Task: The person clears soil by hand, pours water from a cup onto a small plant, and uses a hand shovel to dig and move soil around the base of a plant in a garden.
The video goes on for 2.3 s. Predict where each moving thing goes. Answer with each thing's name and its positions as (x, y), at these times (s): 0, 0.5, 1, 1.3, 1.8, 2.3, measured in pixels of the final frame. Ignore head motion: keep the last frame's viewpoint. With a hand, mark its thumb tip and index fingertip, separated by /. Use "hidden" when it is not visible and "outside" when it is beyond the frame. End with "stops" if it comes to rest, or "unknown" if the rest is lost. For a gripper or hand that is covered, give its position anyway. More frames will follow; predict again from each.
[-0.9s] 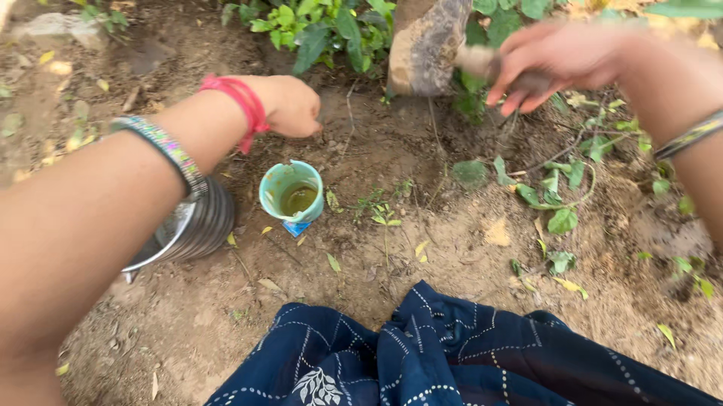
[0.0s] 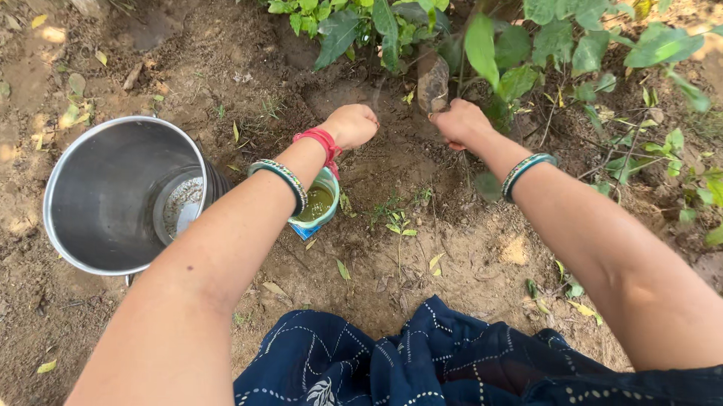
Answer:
right hand: (434, 118)/(449, 122) (426, 127)/(439, 131) (425, 126)/(443, 124) (425, 116)/(437, 119) (423, 119)/(443, 111) (417, 105)/(430, 112)

